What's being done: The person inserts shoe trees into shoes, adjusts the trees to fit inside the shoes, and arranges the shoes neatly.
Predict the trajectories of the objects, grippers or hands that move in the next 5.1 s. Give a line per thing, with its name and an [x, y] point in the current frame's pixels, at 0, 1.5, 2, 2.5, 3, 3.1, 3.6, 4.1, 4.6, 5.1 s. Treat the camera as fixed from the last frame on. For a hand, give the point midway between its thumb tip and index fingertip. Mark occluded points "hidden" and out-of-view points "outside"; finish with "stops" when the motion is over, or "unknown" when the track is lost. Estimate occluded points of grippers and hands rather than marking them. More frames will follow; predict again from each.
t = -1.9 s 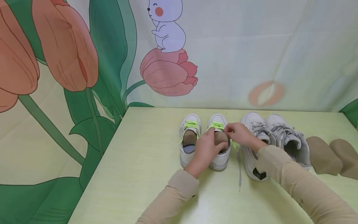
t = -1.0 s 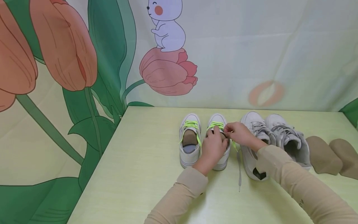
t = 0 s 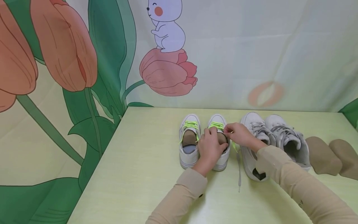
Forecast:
left hand: [213, 135] [209, 138] [208, 137] [206, 129] [209, 126] [209, 126] [209, 126] [211, 126] [205, 127] [208, 128]

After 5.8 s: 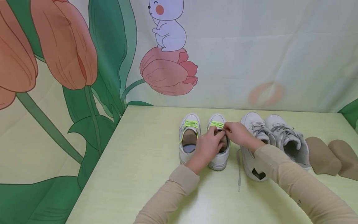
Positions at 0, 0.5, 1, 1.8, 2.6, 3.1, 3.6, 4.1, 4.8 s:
left hand: [216, 135] [214, 134] [213, 135] [212, 134] [212, 135] [210, 134] [209, 133] [206, 132] [205, 134]

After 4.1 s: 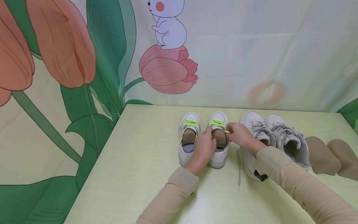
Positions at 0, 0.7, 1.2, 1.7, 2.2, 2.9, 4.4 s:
left hand: [206, 131] [205, 134] [201, 135] [200, 136] [200, 136] stops
right hand: [218, 132] [218, 131] [218, 131] [218, 130] [217, 130] [210, 127] [205, 128]

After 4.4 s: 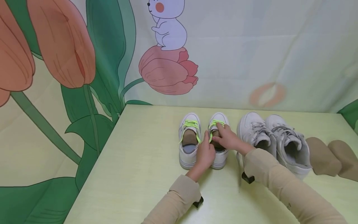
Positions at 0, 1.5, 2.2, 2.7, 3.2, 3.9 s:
left hand: [201, 134] [203, 134] [203, 136] [203, 137] [205, 138] [208, 139]
right hand: [206, 128] [207, 128] [216, 128] [218, 128] [223, 124] [235, 119]

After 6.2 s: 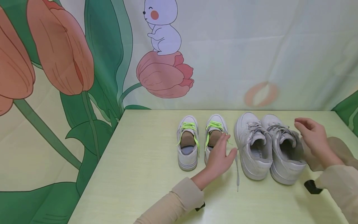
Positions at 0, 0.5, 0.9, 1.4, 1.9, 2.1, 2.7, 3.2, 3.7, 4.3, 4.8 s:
right hand: [277, 120] [284, 124] [287, 128] [293, 132] [296, 136] [297, 137] [297, 141] [295, 144] stops

